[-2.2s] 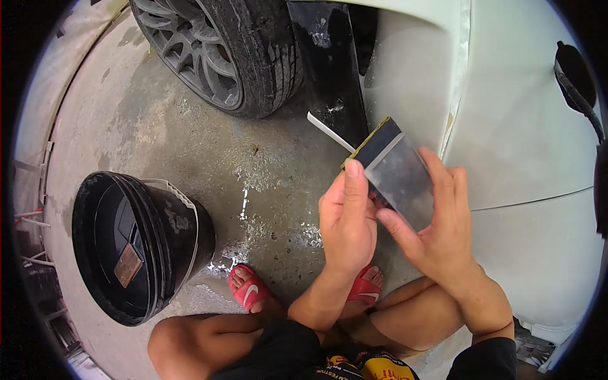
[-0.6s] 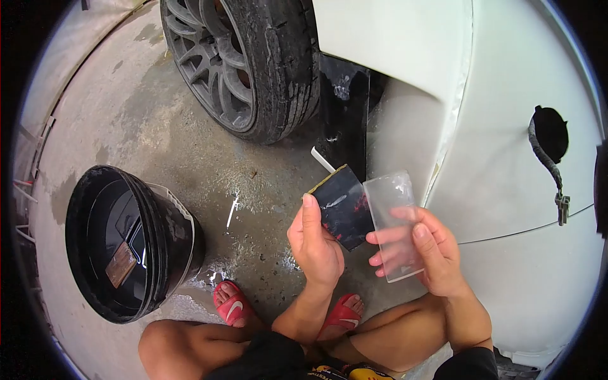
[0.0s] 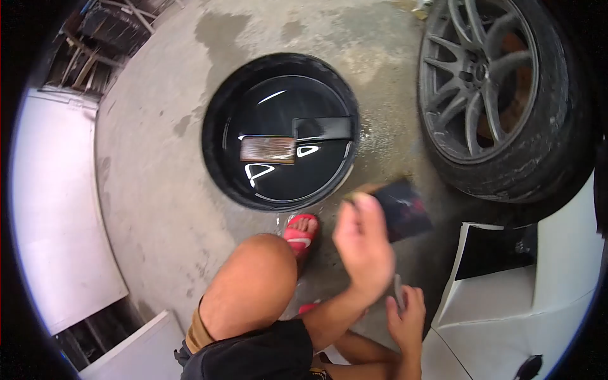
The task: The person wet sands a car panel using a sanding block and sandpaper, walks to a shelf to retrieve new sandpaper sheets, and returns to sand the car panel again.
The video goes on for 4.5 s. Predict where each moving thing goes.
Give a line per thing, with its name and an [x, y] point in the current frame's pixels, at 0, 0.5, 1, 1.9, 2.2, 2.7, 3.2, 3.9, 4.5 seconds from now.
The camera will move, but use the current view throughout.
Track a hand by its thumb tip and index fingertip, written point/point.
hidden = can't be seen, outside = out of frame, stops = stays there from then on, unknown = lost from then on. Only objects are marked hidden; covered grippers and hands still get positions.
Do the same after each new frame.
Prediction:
clear acrylic sanding block: [399, 293] outside hidden hidden hidden hidden hidden outside hidden
worn black sandpaper with red marks: [397, 211] [280, 96] hidden hidden hidden hidden hidden hidden hidden
left hand: [366, 199]/[381, 197] [217, 81]/[235, 107] [230, 377]/[235, 350] outside outside outside outside outside outside
right hand: [390, 301]/[401, 290] outside outside outside outside outside outside unknown

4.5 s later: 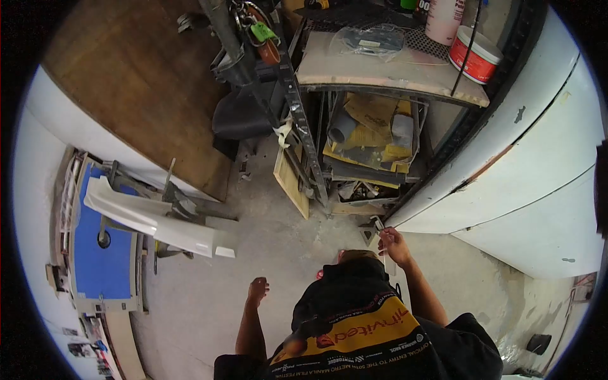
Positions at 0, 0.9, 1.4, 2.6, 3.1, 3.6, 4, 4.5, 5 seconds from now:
clear acrylic sanding block: [380, 228] [374, 215] [371, 208] hidden hidden [364, 249] [366, 250] hidden hidden
stack of large dark sandpaper sheets: [366, 174] [366, 174] [366, 174] [377, 187] [378, 197] [377, 202] [377, 203] [371, 200] [371, 200]
left hand: [264, 278]/[265, 279] [272, 280]/[274, 280] [294, 239]/[295, 240] [355, 199]/[358, 188] [358, 219]/[370, 197] [361, 208]/[364, 192] [372, 182]/[369, 175] [353, 155]/[356, 158] [350, 151]/[355, 152]
right hand: [380, 233]/[379, 235] [363, 199]/[367, 192] [387, 182]/[388, 185] [367, 218]/[369, 208] [364, 216]/[363, 213] [376, 221]/[372, 220] stops

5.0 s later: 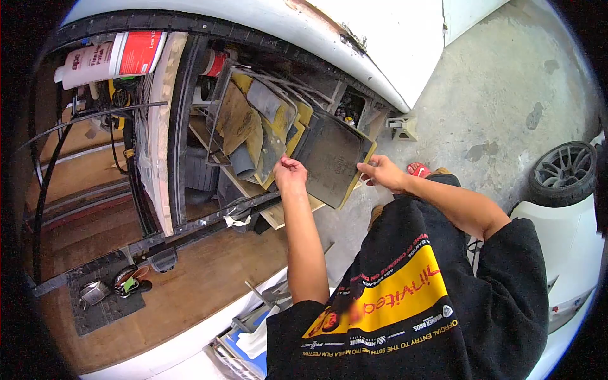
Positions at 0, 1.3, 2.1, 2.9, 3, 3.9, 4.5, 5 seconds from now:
dark gray sandpaper square with yellow back: hidden [304, 156] [291, 180] [291, 173] [284, 172] [341, 188] hidden hidden
stack of large dark sandpaper sheets: [333, 158] [341, 159] [340, 144] [319, 142] [313, 136] [287, 164] hidden hidden
dark gray rectangular sandpaper sheet: hidden hidden [328, 165] [307, 155] [303, 154] [285, 155] hidden hidden
left hand: [276, 156]/[279, 152] [313, 167]/[304, 155] [282, 196]/[286, 186] [280, 183]/[286, 171] [273, 184]/[276, 173] [331, 210]/[341, 202] [544, 114]/[551, 88] unknown
right hand: [357, 164]/[356, 169] [357, 165]/[358, 168] [359, 166]/[357, 166] [325, 158]/[324, 160] [319, 153]/[318, 154] [380, 170]/[369, 187] unknown

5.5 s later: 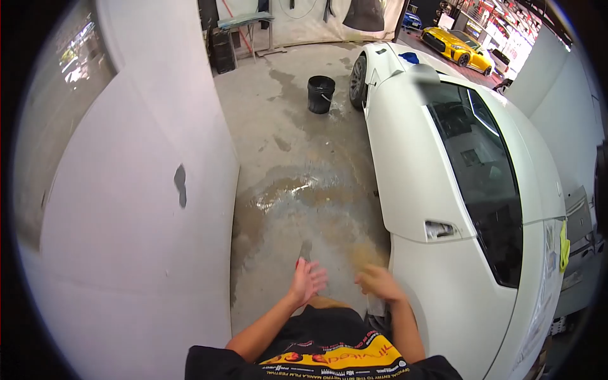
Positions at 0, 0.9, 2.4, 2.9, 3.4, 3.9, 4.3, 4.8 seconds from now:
clear acrylic sanding block: [376, 304] [349, 86] [352, 101] stops
dark gray sandpaper square with yellow back: [366, 258] [359, 74] [349, 101] stops
left hand: [311, 265]/[314, 256] [325, 76]/[326, 77] [350, 98]/[356, 101] [351, 97]/[353, 97] stops
right hand: [360, 277]/[360, 281] [342, 79]/[341, 81] [352, 97]/[352, 100] stops

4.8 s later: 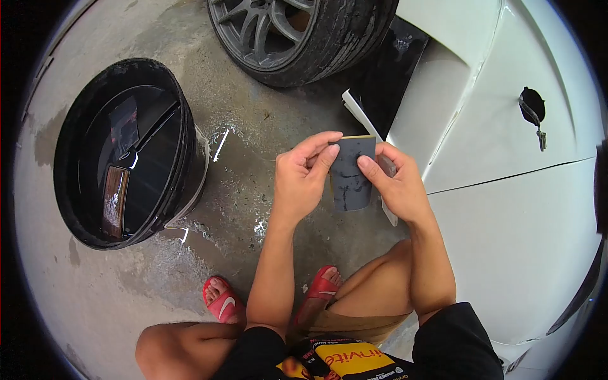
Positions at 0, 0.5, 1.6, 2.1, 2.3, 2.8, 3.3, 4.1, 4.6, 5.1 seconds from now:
clear acrylic sanding block: [389, 195] [389, 200] [382, 207] [385, 216] [387, 213] [391, 205] [396, 197] [377, 167] [386, 189] [377, 181]
dark gray sandpaper square with yellow back: [352, 173] [353, 184] [348, 168] [340, 163] [332, 161] [324, 157] [328, 168] [342, 151] [339, 147] [353, 154]
left hand: [333, 147]/[335, 134] [340, 163]/[340, 147] [334, 149]/[328, 136] [319, 144]/[313, 131] [312, 142]/[305, 131] [301, 136]/[291, 123] [319, 170]/[313, 160] [345, 154]/[346, 134] [335, 150]/[341, 128] [338, 151]/[352, 133]
right hand: [359, 160]/[361, 161] [369, 155]/[368, 163] [366, 155]/[368, 171] [353, 173]/[360, 184] [349, 179]/[359, 192] [351, 184]/[359, 193] [372, 167]/[375, 178] [371, 166]/[404, 116] [427, 165]/[381, 134] [388, 160]/[385, 146]

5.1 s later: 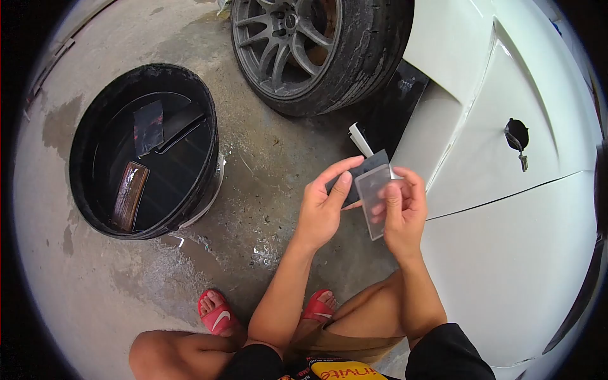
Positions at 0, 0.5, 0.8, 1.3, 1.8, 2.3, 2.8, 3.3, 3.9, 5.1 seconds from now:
clear acrylic sanding block: [380, 201] [377, 197] [371, 201] [367, 208] [359, 208] [368, 193] [361, 188] [356, 195] [364, 202] hidden
dark gray sandpaper square with yellow back: [361, 177] [367, 179] [360, 181] [357, 188] [355, 189] [363, 182] [358, 180] [356, 179] [368, 161] [351, 114]
left hand: [349, 172]/[361, 160] [361, 181]/[369, 165] [354, 178]/[358, 161] [347, 175]/[359, 163] [343, 170]/[357, 166] [392, 191]/[368, 166] [362, 179]/[356, 166] [337, 166]/[352, 156] [380, 179]/[377, 161] [367, 128]/[338, 130]
right hand: [390, 183]/[387, 172] [384, 180]/[399, 169] [377, 180]/[403, 164] [372, 185]/[398, 166] [369, 186]/[370, 174] [376, 186]/[387, 170] [363, 190]/[374, 178] [348, 203]/[366, 164] [361, 207]/[375, 154] [369, 149]/[347, 135]

